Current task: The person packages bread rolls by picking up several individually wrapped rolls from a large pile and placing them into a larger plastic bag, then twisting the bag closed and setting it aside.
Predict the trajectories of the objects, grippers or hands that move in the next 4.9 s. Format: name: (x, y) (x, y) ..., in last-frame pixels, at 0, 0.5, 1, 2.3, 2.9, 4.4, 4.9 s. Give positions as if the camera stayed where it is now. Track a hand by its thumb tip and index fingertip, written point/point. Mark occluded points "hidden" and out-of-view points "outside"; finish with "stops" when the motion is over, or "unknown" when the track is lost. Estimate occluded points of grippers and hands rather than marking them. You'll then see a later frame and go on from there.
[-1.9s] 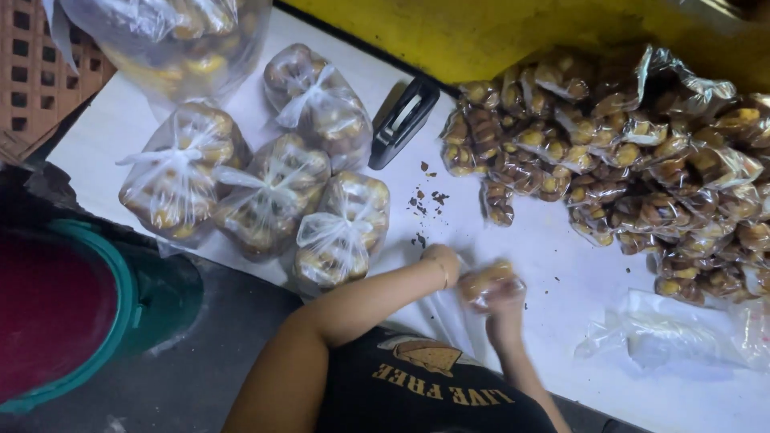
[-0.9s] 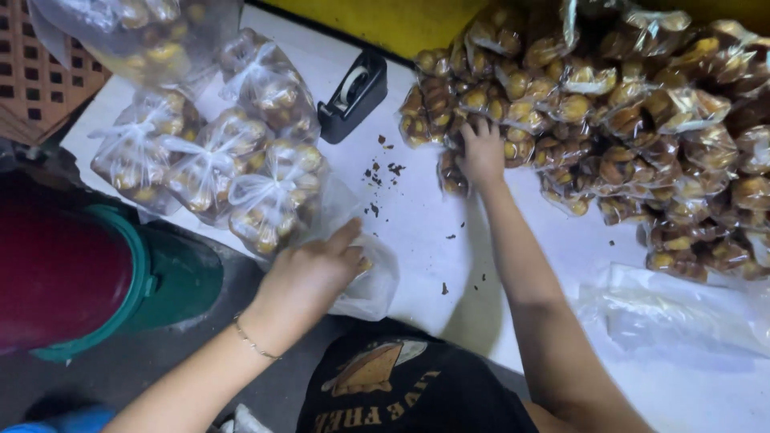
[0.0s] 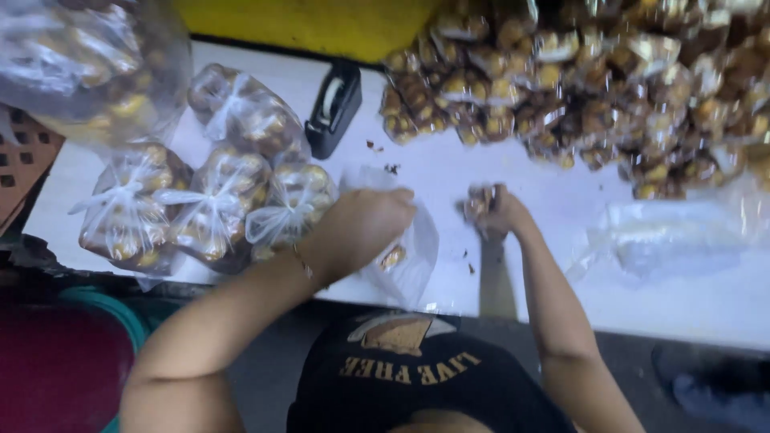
translucent plastic bag: (397, 247) (443, 269) (502, 266) (476, 273) (458, 260) (443, 251) (451, 261)
wrapped bread roll: (392, 256) (453, 264) (513, 271) hidden hidden hidden hidden
wrapped bread roll: (481, 204) (483, 221) (486, 251) hidden hidden hidden hidden
wrapped bread roll: hidden hidden hidden (545, 214) (529, 214) hidden hidden
wrapped bread roll: hidden hidden hidden (514, 166) (514, 166) (514, 166) (495, 184)
left hand: (390, 218)/(388, 231) (465, 225)/(470, 229) (472, 232)/(493, 231) (439, 231)/(442, 219) (410, 233)/(430, 224) (465, 208)/(483, 199) (420, 210)/(440, 189)
right hand: (474, 230)/(490, 190) (502, 286)/(514, 228) (535, 172)/(565, 149) (445, 253)/(446, 258) (501, 228)/(494, 223) (489, 298)/(467, 273) (501, 192)/(516, 175)

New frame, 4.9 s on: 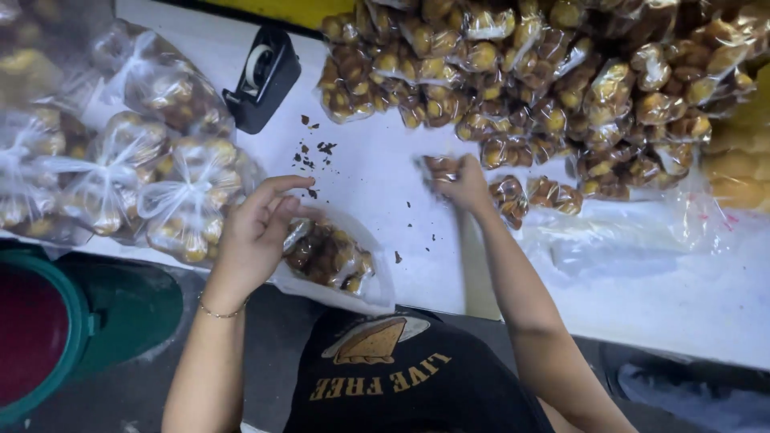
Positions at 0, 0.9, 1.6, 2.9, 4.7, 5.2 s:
translucent plastic bag: (327, 259) (243, 223) (229, 218) (314, 252) (398, 238) (401, 237)
wrapped bread roll: (509, 200) (428, 224) hidden hidden hidden hidden
wrapped bread roll: (555, 195) (555, 195) (555, 195) (480, 186) hidden hidden
left hand: (297, 202)/(319, 181) (283, 169)/(311, 152) (290, 170)/(328, 149) (336, 220)/(366, 181) (352, 251)/(350, 257) (380, 221)/(367, 222)
right hand: (446, 180)/(463, 163) (396, 222)/(417, 206) (339, 222)/(339, 216) (484, 207)/(494, 185) (440, 209)/(446, 199) (444, 197)/(437, 198)

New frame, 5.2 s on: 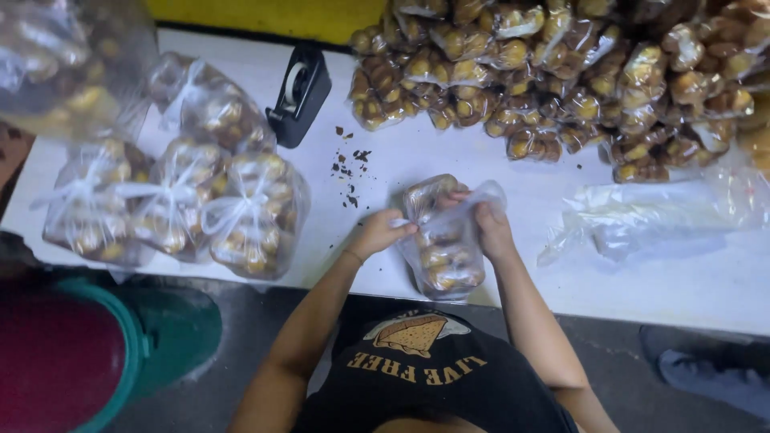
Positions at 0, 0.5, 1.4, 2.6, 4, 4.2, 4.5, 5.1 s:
translucent plastic bag: (442, 238) (450, 234) (439, 251) (420, 233) (317, 234) (76, 215) outside (132, 194)
left hand: (421, 225)/(406, 226) (437, 195)/(443, 202) (436, 219)/(435, 222) (442, 234)/(433, 238) (322, 188)/(308, 202) outside outside (459, 234)/(475, 210)
right hand: (482, 196)/(473, 198) (495, 193)/(482, 200) (444, 216)/(435, 200) (446, 217)/(437, 197) (399, 229)/(397, 214) (343, 240)/(335, 231) (367, 246)/(364, 245) (526, 234)/(529, 232)

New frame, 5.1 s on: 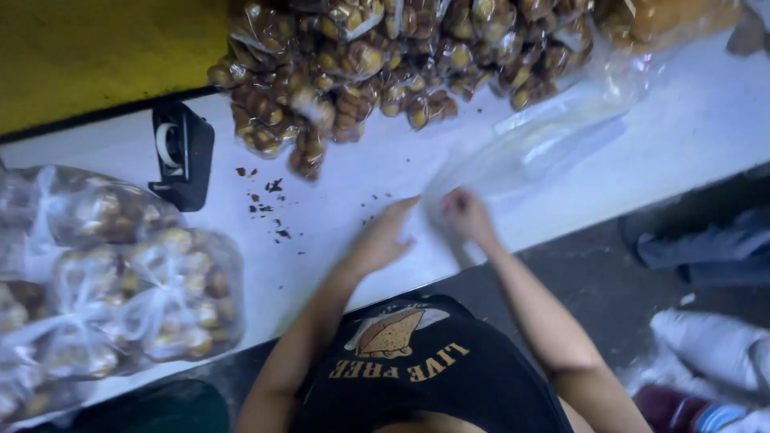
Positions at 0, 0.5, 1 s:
translucent plastic bag: (493, 174) (455, 217) (423, 212)
left hand: (398, 229)/(402, 201) (419, 202)/(422, 214) (389, 199)/(391, 194)
right hand: (462, 198)/(464, 194) (473, 190)/(465, 186) (398, 181)/(391, 151)

